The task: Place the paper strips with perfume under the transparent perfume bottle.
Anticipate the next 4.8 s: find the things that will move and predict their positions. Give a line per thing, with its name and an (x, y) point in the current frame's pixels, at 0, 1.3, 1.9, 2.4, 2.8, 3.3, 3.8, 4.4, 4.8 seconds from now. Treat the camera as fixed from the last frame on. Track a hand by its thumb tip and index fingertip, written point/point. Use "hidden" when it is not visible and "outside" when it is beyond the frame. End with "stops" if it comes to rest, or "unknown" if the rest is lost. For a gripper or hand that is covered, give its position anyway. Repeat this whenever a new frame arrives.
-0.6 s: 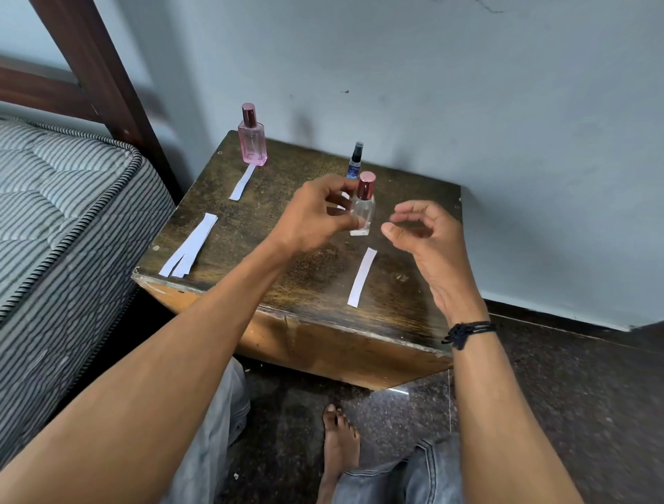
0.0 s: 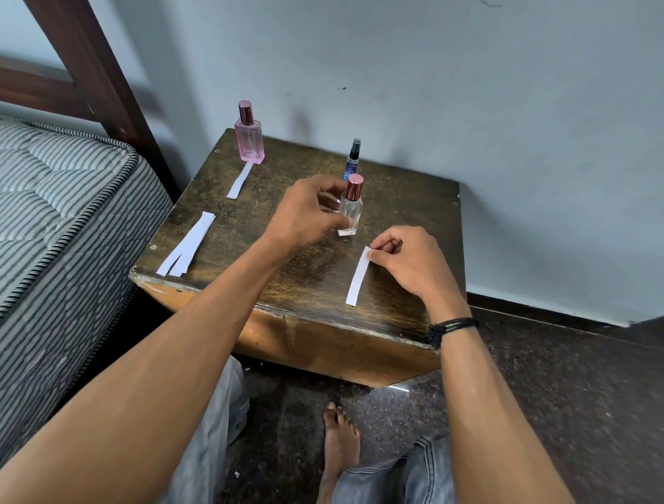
clear perfume bottle with pink cap: (352, 206) (352, 213) (354, 214) (354, 215) (355, 216) stops
white paper strip: (358, 275) (364, 251) (364, 254) (376, 259) (370, 262) (373, 262) (379, 257) (385, 246) (398, 228)
left hand: (351, 224)/(352, 193) (351, 232)/(355, 205) stops
right hand: (368, 250)/(370, 249) (378, 228)/(381, 230) (379, 232)/(381, 232) (387, 235)/(388, 237) (380, 238)/(381, 240) (387, 237)/(387, 238) (395, 232)/(395, 233) (404, 220)/(403, 222) (417, 207)/(415, 206)

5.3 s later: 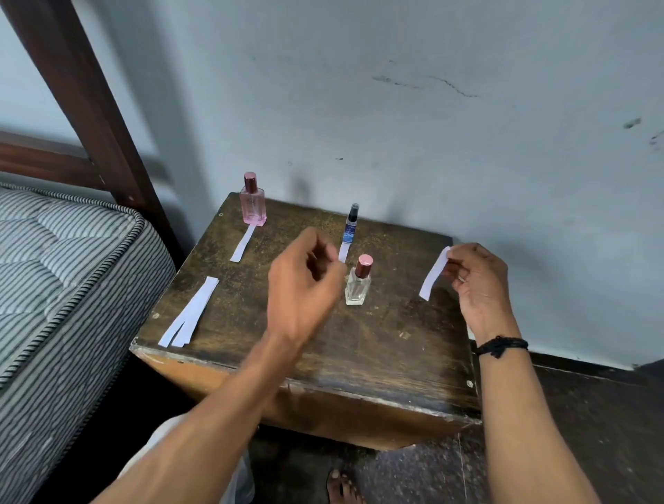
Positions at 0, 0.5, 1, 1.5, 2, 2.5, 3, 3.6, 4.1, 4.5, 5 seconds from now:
clear perfume bottle with pink cap: (359, 281) (359, 281) (359, 281) (359, 281) (359, 281) (359, 281) (359, 281) (368, 275) (435, 240) (443, 235) (440, 235)
left hand: (335, 269)/(337, 263) (443, 348)/(433, 307) (461, 344)/(439, 293) (458, 343)/(439, 296) (459, 343)/(439, 297) (456, 339)/(442, 297) (338, 300)/(351, 301) (344, 295)/(356, 281) (414, 287)/(422, 246) (420, 275)/(437, 242) (419, 273)/(432, 242)
right hand: (446, 256)/(452, 255) (442, 256)/(441, 254) (436, 251)/(433, 248) (433, 254)/(430, 251) (433, 256)/(429, 253) (449, 243)/(442, 240) (390, 283)/(384, 262) (367, 292)/(367, 274) (430, 258)/(434, 239) (437, 250)/(439, 237) (434, 251)/(437, 237)

